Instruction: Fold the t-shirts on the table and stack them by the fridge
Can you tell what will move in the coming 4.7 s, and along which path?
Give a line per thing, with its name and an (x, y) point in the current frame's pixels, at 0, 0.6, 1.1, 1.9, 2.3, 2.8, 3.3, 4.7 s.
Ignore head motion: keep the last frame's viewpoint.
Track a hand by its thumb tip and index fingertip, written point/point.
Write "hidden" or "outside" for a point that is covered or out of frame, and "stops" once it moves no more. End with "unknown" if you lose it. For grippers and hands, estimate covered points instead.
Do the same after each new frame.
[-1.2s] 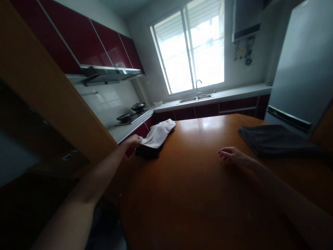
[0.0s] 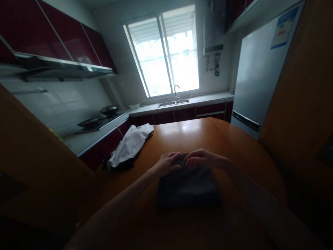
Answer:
dark grey printed t-shirt: (188, 182) (189, 182) (153, 112) (141, 144) (141, 144) (141, 144) (141, 144) (152, 143)
left hand: (180, 166)/(181, 154) (186, 177)/(185, 165) (133, 84)/(137, 80) (158, 161)/(158, 155) (178, 161)/(175, 153) (178, 161)/(176, 154) (175, 159)/(176, 155) (166, 153)/(166, 147)
right hand: (191, 161)/(185, 161) (219, 142)/(216, 141) (218, 145)/(215, 145) (198, 151)/(196, 149) (186, 164)/(189, 154) (187, 163)/(190, 153) (190, 159)/(191, 154) (191, 160)/(191, 154)

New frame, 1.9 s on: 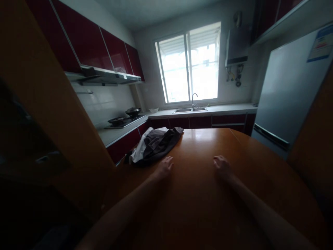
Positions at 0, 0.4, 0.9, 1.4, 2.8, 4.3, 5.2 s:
dark grey printed t-shirt: (160, 144) (160, 144) (160, 144) (160, 144) (170, 145) (196, 149) (202, 148)
left hand: (173, 163)/(174, 158) (192, 167)/(190, 159) (193, 167)/(191, 160) (190, 165)/(190, 161) (182, 157)/(182, 152) (165, 153)/(164, 148) (189, 165)/(191, 163)
right hand: (215, 161)/(212, 159) (200, 171)/(204, 162) (201, 171)/(205, 162) (205, 167)/(206, 163) (206, 169)/(206, 163) (234, 156)/(231, 153) (217, 153)/(217, 153)

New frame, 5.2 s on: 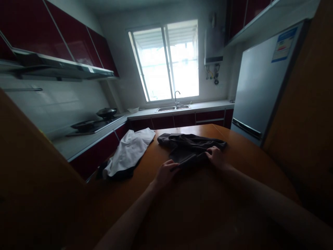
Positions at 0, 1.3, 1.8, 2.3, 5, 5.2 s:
dark grey printed t-shirt: (191, 148) (198, 152) (196, 173) (203, 170) (194, 166) (195, 169)
left hand: (180, 168)/(181, 167) (160, 145)/(158, 144) (141, 180)/(141, 178) (178, 172)/(186, 164) (168, 123)/(166, 120) (170, 130)/(166, 127)
right hand: (206, 151)/(206, 151) (232, 146)/(224, 146) unknown

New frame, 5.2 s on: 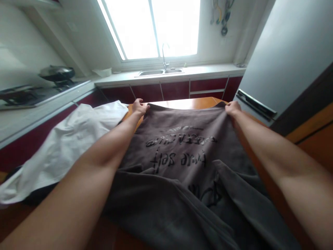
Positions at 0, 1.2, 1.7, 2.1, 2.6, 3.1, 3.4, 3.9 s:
dark grey printed t-shirt: (183, 161) (185, 165) (186, 189) (185, 192) (184, 196) (186, 200) (187, 209) (189, 211)
left hand: (148, 105)/(143, 100) (131, 188)/(138, 173) outside unknown
right hand: (226, 107)/(225, 106) (233, 177)/(228, 166) (263, 207)/(258, 187) (303, 216)/(291, 205) (241, 179)/(237, 174) unknown

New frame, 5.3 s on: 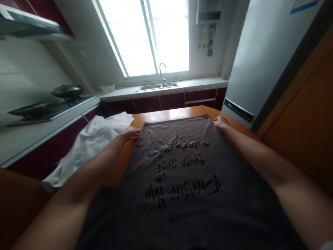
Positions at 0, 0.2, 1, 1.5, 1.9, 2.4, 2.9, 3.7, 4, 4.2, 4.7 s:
dark grey printed t-shirt: (182, 177) (181, 177) (182, 179) (181, 175) (178, 169) (177, 165) stops
left hand: (145, 129)/(141, 131) (147, 125)/(143, 126) (147, 121)/(144, 120) (143, 122)/(144, 121) (140, 119)/(139, 120) (149, 124)/(145, 121) (158, 123)/(155, 118) outside/(181, 210) (180, 246)/(181, 204) (167, 207)/(169, 186) (165, 204)/(167, 187)

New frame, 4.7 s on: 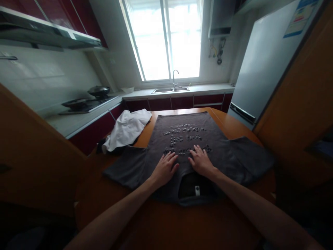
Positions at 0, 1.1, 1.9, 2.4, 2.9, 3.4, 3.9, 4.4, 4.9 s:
left hand: (178, 164)/(179, 156) (171, 159)/(175, 154) (171, 160)/(176, 154) (173, 160)/(177, 155) (174, 160)/(174, 164) (138, 179)/(131, 191) (116, 180)/(112, 174) (116, 184)/(112, 179) (114, 177)/(113, 171)
right hand: (190, 158)/(190, 151) (194, 154)/(197, 146) (205, 146)/(199, 144) (203, 153)/(203, 158) (210, 161)/(210, 166) (214, 177)/(218, 183) (222, 173)/(233, 178) (230, 176)/(242, 179) (221, 165)/(217, 161)

